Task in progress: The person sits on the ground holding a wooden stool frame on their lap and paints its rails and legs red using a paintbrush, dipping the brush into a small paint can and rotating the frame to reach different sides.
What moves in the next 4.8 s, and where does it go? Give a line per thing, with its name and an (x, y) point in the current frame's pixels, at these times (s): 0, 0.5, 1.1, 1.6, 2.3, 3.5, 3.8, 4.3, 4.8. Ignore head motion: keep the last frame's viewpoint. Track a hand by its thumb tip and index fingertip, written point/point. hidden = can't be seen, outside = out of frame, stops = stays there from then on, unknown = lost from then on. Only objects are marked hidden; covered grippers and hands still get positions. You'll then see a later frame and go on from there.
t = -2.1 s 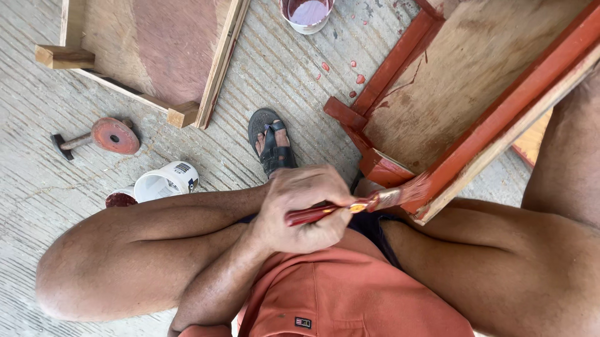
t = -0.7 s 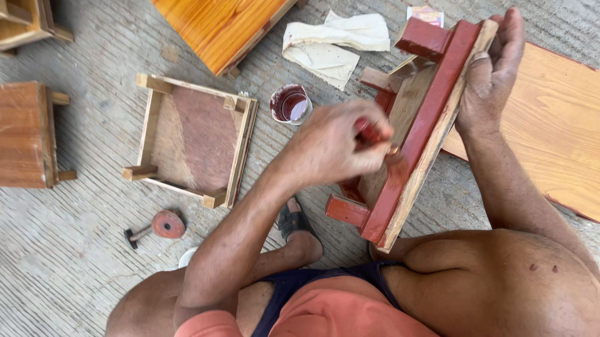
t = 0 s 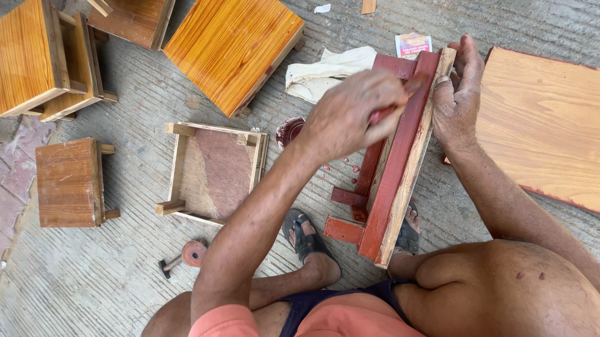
red-handled paintbrush: (394, 101) (360, 154) (349, 95) (386, 113) (387, 125) (385, 116) (295, 126) (307, 131) (289, 134)
partly red-painted wooden stool: (394, 154) (394, 154) (396, 157) (410, 158) (418, 156) (423, 156) (427, 153) stops
left hand: (402, 110)/(400, 105) (354, 155)/(351, 149) (351, 109)/(342, 103) (385, 137)/(377, 130) (383, 145)/(377, 142) (381, 139)/(375, 132) (301, 129)/(295, 127) (314, 128)/(309, 124) (289, 131)/(284, 130)
right hand: (445, 81)/(469, 42) (449, 79)/(467, 42) (450, 81)/(462, 45) (469, 85)/(479, 51) (477, 81)/(482, 50) (486, 72)/(493, 46) (473, 79)/(475, 54) (471, 83)/(473, 60) (468, 78)/(471, 55)

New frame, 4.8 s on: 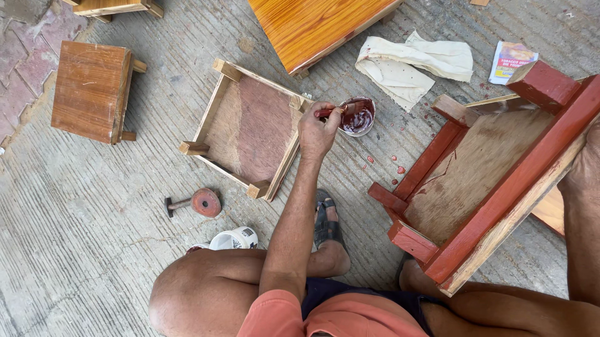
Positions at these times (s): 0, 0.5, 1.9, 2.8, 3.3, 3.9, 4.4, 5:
red-handled paintbrush: (339, 110) (340, 117) (486, 141) (455, 128) (460, 138) (455, 125) (441, 117) (455, 120)
left hand: (341, 107)/(335, 104) (340, 113)/(335, 110) (458, 161)/(453, 150) (447, 154)/(438, 145) (442, 158)/(432, 149) (445, 150)/(438, 140) (434, 142)/(426, 134) (447, 133)/(445, 121)
right hand: (571, 114)/(587, 89) (594, 107)/outside outside (599, 114)/outside outside outside outside (596, 119)/outside

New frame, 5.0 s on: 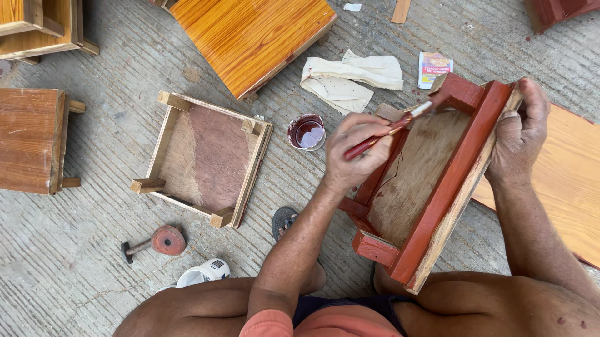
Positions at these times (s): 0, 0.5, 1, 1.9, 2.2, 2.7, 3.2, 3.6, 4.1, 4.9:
red-handled paintbrush: (395, 126) (407, 100) (407, 102) (400, 95) (399, 97) (419, 93) (406, 87) (412, 90) (451, 91) (468, 86)
partly red-painted wooden stool: (431, 181) (436, 180) (455, 190) (460, 190) (461, 190) (463, 189) (461, 189) (458, 189) (439, 184) (436, 184)
left hand: (390, 139)/(386, 128) (394, 104)/(390, 101) (379, 96)/(380, 94) (382, 95)/(383, 92) (386, 93)/(385, 90) (392, 86)/(393, 82) (392, 85)/(392, 80) (387, 91)/(387, 86) (444, 92)/(438, 84) (472, 89)/(464, 82)
right hand: (508, 110)/(517, 88) (517, 113)/(525, 90) (551, 124)/(557, 100) (557, 126)/(562, 98) (557, 122)/(560, 101) (559, 120)/(564, 99) (557, 120)/(562, 97) (551, 126)/(558, 97) (518, 115)/(526, 87) (513, 114)/(523, 88)

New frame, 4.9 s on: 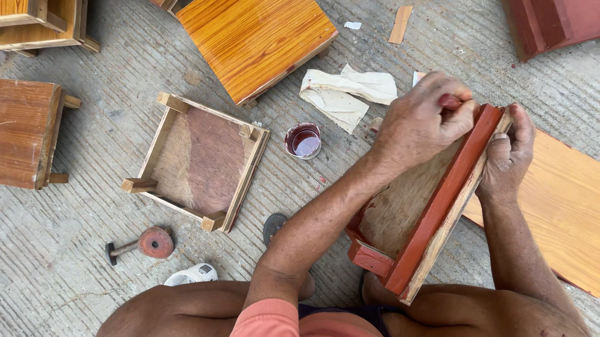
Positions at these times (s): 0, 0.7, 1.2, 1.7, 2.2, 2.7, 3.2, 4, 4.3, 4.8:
red-handled paintbrush: (459, 105) (467, 112) (398, 89) (354, 143) (339, 146) (343, 144) (356, 143) (440, 97) (437, 80) (455, 100)
partly red-painted wooden stool: (427, 198) (423, 199) (428, 193) (449, 197) (438, 200) (438, 198) (447, 203) (440, 214) (431, 216) (430, 158)
left hand: (464, 108)/(457, 101) (465, 110)/(456, 105) (408, 95)/(401, 91) (326, 137)/(333, 138) (312, 139)/(317, 139) (317, 139)/(323, 139) (337, 133)/(345, 132) (462, 134)/(465, 112) (455, 133)/(464, 115) (458, 134)/(463, 137)
right hand: (500, 135)/(510, 110) (492, 135)/(504, 109) (507, 132)/(515, 110) (546, 139)/(529, 127) (541, 152)/(534, 121) (551, 124)/(546, 103) (559, 128)/(559, 106) (531, 145)/(529, 122) (530, 168)/(540, 128) (483, 246)/(510, 200)

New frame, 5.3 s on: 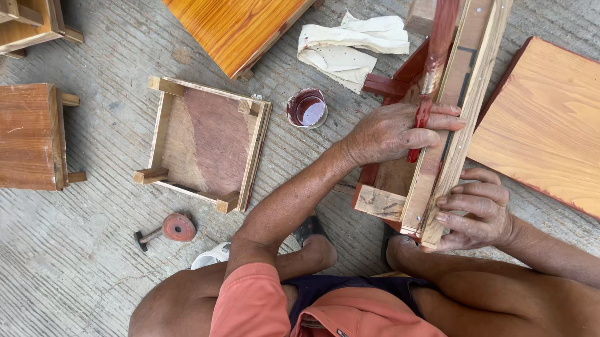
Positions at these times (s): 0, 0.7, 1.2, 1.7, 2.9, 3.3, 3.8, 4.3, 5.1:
red-handled paintbrush: (429, 82) (451, 112) (367, 90) (296, 106) (271, 106) (278, 107) (293, 169) (306, 203) (348, 266)
partly red-painted wooden stool: (431, 117) (431, 138) (418, 132) (416, 115) (408, 130) (407, 133) (402, 136) stops
left hand: (433, 143)/(430, 138) (435, 163)/(446, 156) (379, 153)/(378, 124) (319, 109)/(301, 96) (258, 98)/(260, 96) (256, 101)/(258, 100) (273, 172)/(270, 161) (298, 204)/(291, 198) (353, 267)/(340, 267)
right hand: (422, 247)/(440, 216) (439, 229)/(438, 209) (442, 194)/(436, 171) (453, 160)/(442, 125) (433, 184)/(420, 150) (434, 179)/(421, 144) (430, 162)/(419, 130) (430, 154)/(422, 120) (428, 158)/(421, 121)

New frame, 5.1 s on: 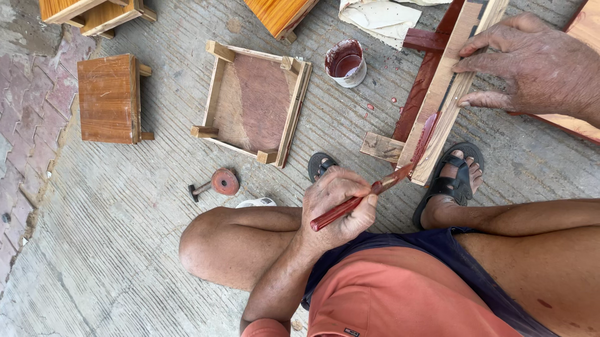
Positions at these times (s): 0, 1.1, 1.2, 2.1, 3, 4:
red-handled paintbrush: (373, 192) (382, 194) (371, 196) (359, 188) (426, 55) (382, 164)
partly red-painted wooden stool: (439, 84) (440, 84) (439, 85) (441, 84) (450, 75) (443, 87)
left hand: (378, 194)/(364, 190) (381, 198)/(368, 194) (376, 200)/(365, 198) (367, 194)/(354, 190) (430, 55)/(425, 56) (387, 161)/(379, 152)
right hand: (468, 105)/(462, 66) (473, 105)/(467, 65) (474, 105)/(469, 65) (477, 106)/(472, 66) (476, 100)/outside (473, 106)/outside

